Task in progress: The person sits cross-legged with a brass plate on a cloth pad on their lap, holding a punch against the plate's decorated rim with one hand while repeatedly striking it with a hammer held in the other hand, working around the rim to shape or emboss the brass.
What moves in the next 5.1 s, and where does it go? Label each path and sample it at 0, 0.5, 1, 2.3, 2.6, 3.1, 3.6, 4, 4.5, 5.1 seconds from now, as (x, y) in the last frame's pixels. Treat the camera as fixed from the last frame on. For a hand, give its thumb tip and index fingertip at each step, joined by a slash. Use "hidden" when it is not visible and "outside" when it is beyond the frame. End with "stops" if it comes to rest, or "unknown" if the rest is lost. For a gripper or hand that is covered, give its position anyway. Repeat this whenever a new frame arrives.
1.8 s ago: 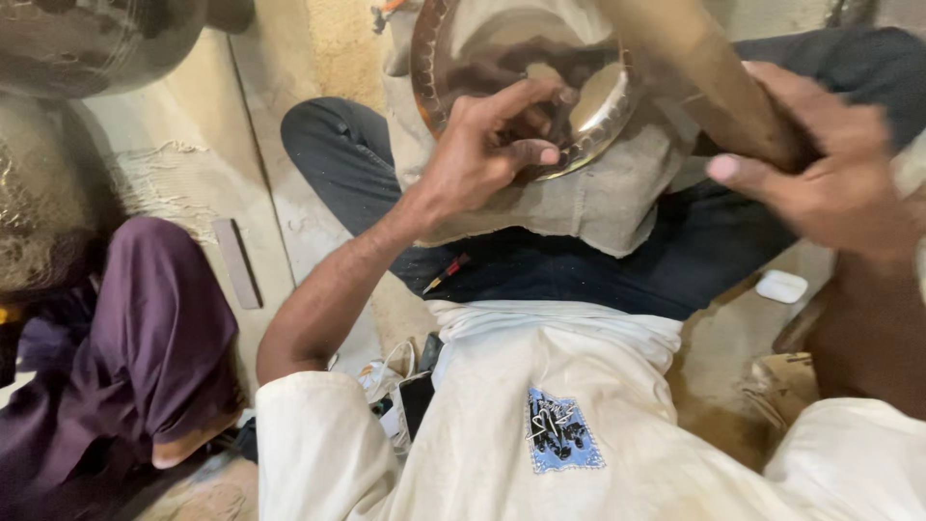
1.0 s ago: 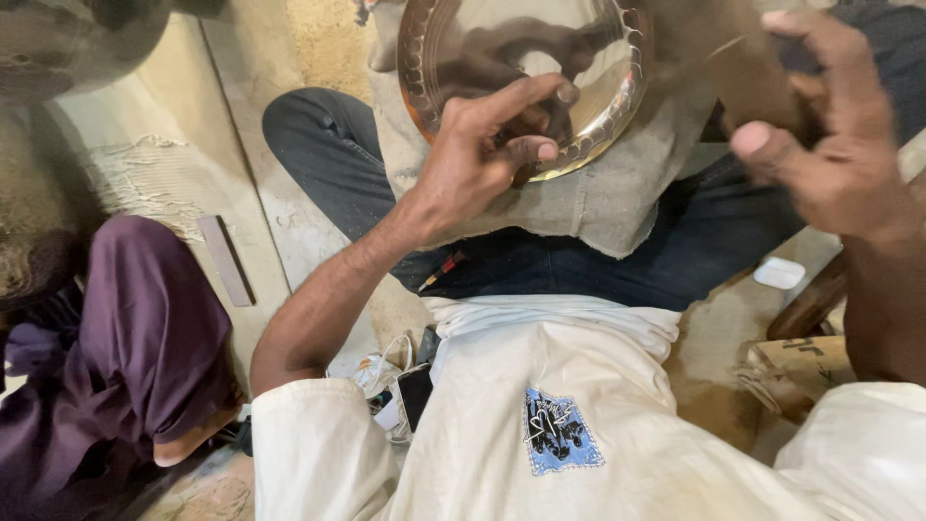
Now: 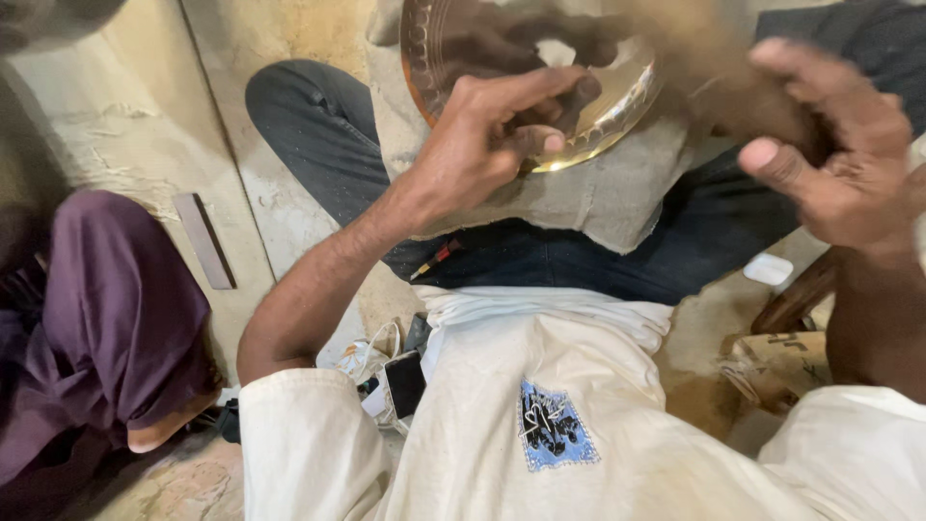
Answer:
flat wooden mallet: (716, 69) (792, 68) (874, 43) (724, 48) (870, 43) (901, 25) (749, 42) (799, 46) (774, 27) (758, 22)
small metal punch: (586, 90) (601, 80) (608, 74) (629, 63) (639, 59) (636, 46) (637, 41) (642, 39) (646, 41) (654, 37)
left hand: (564, 137)/(585, 63) (583, 138)/(596, 62) (590, 135)/(602, 63) (599, 120)/(620, 34) (610, 122)/(623, 39) (616, 114)/(624, 35) (616, 105)/(628, 28) (615, 107)/(624, 40) (627, 104)/(639, 16) (639, 101)/(648, 18)
right hand: (735, 162)/(754, 67) (791, 153)/(833, 64) (777, 134)/(808, 50) (789, 149)/(802, 44) (828, 118)/(881, 19) (850, 126)/(868, 34) (819, 143)/(820, 38) (836, 131)/(865, 18) (878, 138)/(892, 49) outside/(901, 74)

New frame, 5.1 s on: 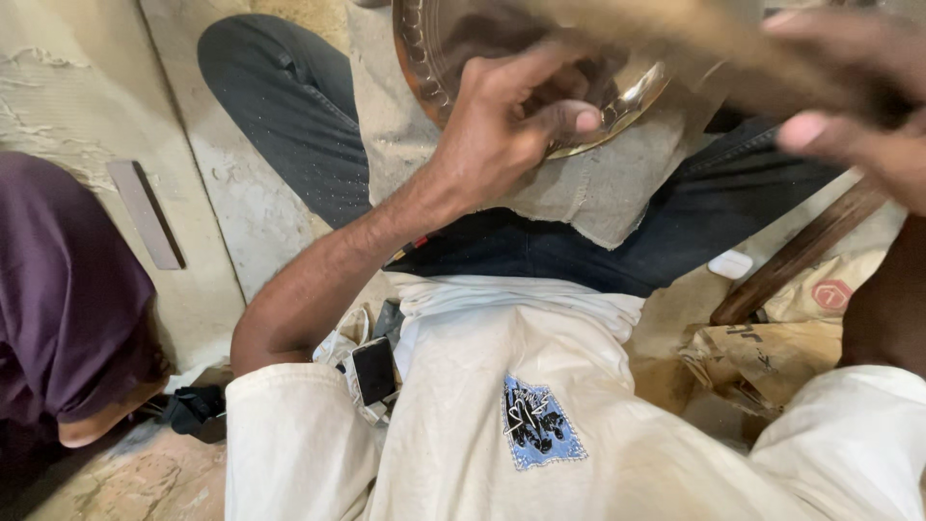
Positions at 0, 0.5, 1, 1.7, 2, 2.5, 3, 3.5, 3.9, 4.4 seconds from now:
round brass plate: (528, 23) (528, 23) (528, 23) outside outside outside (559, 7) stops
flat wooden mallet: (702, 41) (843, 41) (856, 36) (805, 6) outside (773, 66) (716, 86) (780, 92) (636, 68) (745, 74)
small metal punch: (612, 58) (614, 51) (612, 53) (547, 30) (490, 39) (524, 49) (577, 78) (587, 79) (586, 69) (584, 56)
left hand: (598, 114)/(607, 41) (593, 111)/(603, 41) (592, 110)/(602, 35) (561, 104)/(552, 15) (493, 90)/(501, 38) (523, 120)/(540, 49) (551, 131)/(579, 51) (546, 128)/(579, 62) (548, 124)/(559, 58) (559, 118)/(576, 37)
right hand: (847, 94)/(812, 97) (814, 119)/(808, 89) (779, 139)/(799, 73) (702, 68)/outside (645, 43)/outside (681, 149)/(769, 84) (691, 181)/(757, 93) (711, 173)/(758, 72) (708, 172)/(748, 78) (722, 167)/(761, 82)

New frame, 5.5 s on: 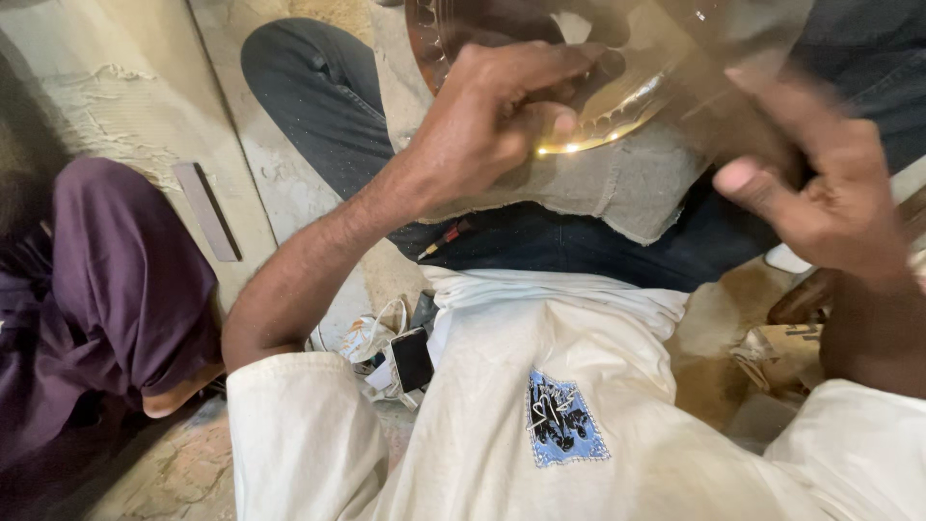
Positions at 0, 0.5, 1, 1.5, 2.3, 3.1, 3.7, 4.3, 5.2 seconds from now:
flat wooden mallet: (694, 84) (738, 69) (831, 71) (869, 85) (888, 68) (905, 54) (914, 66) outside (903, 60)
small metal punch: (609, 65) (629, 70) (657, 49) (664, 44) (656, 45) (636, 39) (651, 41) (665, 49) (641, 51)
left hand: (574, 116)/(598, 49) (597, 128)/(616, 51) (630, 122)/(636, 38) (627, 113)/(641, 25) (626, 113)/(639, 33) (616, 106)/(619, 25) (625, 109)/(624, 42) (635, 112)/(647, 34) (621, 112)/(625, 28)
right hand: (747, 148)/(799, 49) (818, 167)/(834, 121) (885, 156)/(883, 151) (856, 149)/(872, 108) (865, 168)/(889, 79) (841, 149)/(839, 89) (842, 148)/(847, 60) (835, 150)/(849, 48) (827, 157)/(850, 52)

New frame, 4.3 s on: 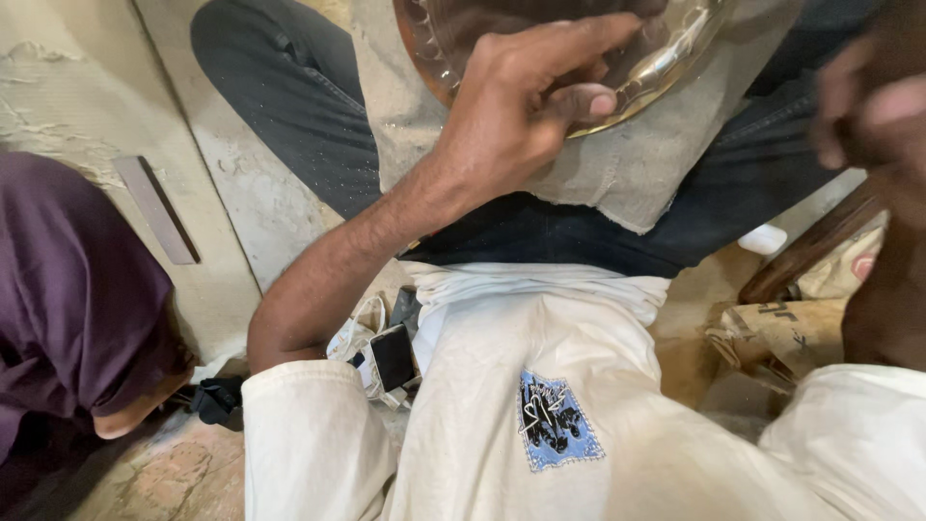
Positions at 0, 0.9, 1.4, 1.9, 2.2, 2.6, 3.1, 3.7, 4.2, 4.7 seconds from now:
flat wooden mallet: (897, 51) (870, 45) (748, 49) (884, 29) (892, 42) (857, 30) (767, 46) (849, 52) (718, 61) (770, 79)
small metal punch: (651, 30) (626, 33) (628, 38) (630, 41) (619, 35) (613, 36) (609, 45) (621, 46) (628, 61) (636, 77)
left hand: (620, 97)/(633, 15) (606, 96)/(611, 8) (613, 98)/(611, 26) (605, 102)/(619, 21) (604, 98)/(612, 25) (596, 99)/(601, 24) (588, 106)/(594, 41) (601, 102)/(612, 26) (593, 113)/(595, 61) (591, 117)/(619, 62)
right hand: (810, 134)/(819, 33) (802, 140)/(818, 38) (792, 133)/(810, 40) (804, 124)/(802, 61) (800, 111)/(787, 72) (787, 106)/(771, 100) (802, 110)/(773, 103) (817, 123)/(800, 89) (800, 136)/(807, 68) (759, 184)/(792, 92)

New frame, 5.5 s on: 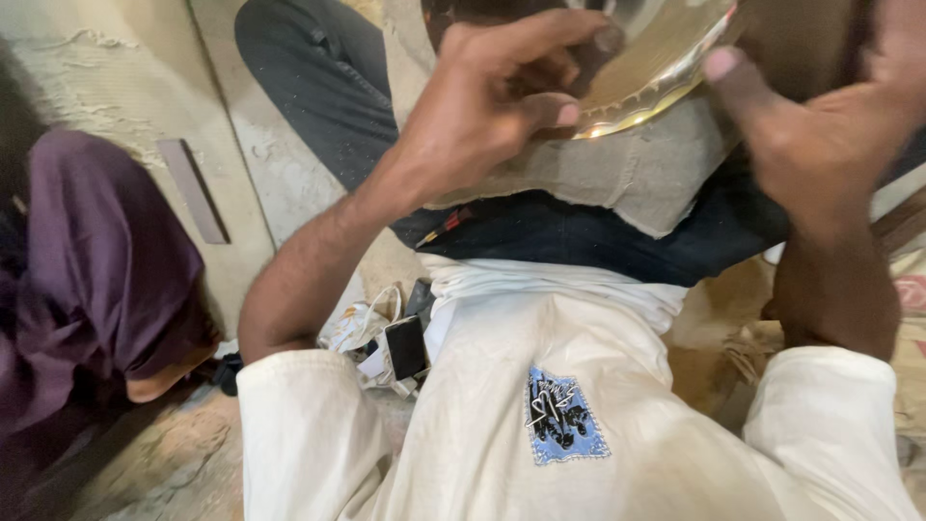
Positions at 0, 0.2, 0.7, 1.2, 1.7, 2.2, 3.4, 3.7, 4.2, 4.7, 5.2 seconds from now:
round brass plate: (586, 17) (582, 26) (567, 58) stops
flat wooden mallet: (803, 43) (791, 79) (821, 103) (782, 107) (786, 88) (738, 90) (817, 71) (825, 64) (841, 74) (801, 80) (835, 83)
small metal punch: (606, 41) (625, 68) (624, 72) (601, 58) (593, 58) (596, 62) (596, 57) (599, 55) (600, 58) (606, 62) (619, 62)
left hand: (580, 108)/(602, 17) (582, 115)/(613, 67) (590, 137)/(610, 57) (581, 125)/(594, 46) (576, 122)/(581, 40) (575, 119)/(586, 48) (587, 122)/(584, 37) (585, 121)/(580, 44) (588, 119)/(587, 41) (584, 122)/(589, 55) (594, 125)/(601, 48)
right hand: (743, 92)/(806, 42) (732, 150)/(789, 91) (722, 183)/(789, 111) (735, 175)/(801, 79) (739, 163)/(780, 69) (742, 165)/(775, 74) (785, 142)/(789, 104) (788, 142)/(786, 117) (787, 145)/(779, 130) (800, 154)/(794, 124) (795, 153)/(804, 83)

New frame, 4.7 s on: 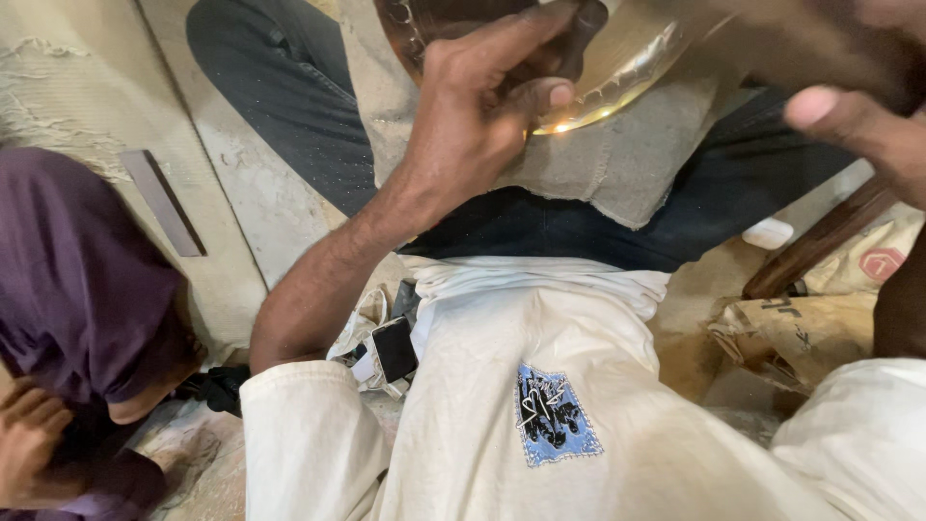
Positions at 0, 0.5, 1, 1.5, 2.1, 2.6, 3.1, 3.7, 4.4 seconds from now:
flat wooden mallet: (796, 41) (844, 33) (809, 66) (879, 46) (890, 19) (834, 18) (888, 7) (889, 8) (862, 28)
small metal punch: (590, 17) (605, 18) (642, 30) (623, 19) (601, 14) (590, 9) (592, 9) (606, 10) (629, 19)
left hand: (568, 92)/(570, 10) (579, 94)/(584, 2) (582, 96)/(631, 31) (606, 91)/outside (585, 87)/(584, 3) (580, 76)/(575, 3) (583, 77)/outside (584, 79)/outside (602, 90)/outside
right hand: (798, 121)/(789, 89) (803, 115)/(808, 38) (805, 165)/(839, 93) (785, 147)/(842, 44) (814, 103)/(818, 66) (807, 80)/(794, 70) (823, 68)/(793, 70) (823, 73)/(798, 76) (837, 100)/(812, 70)

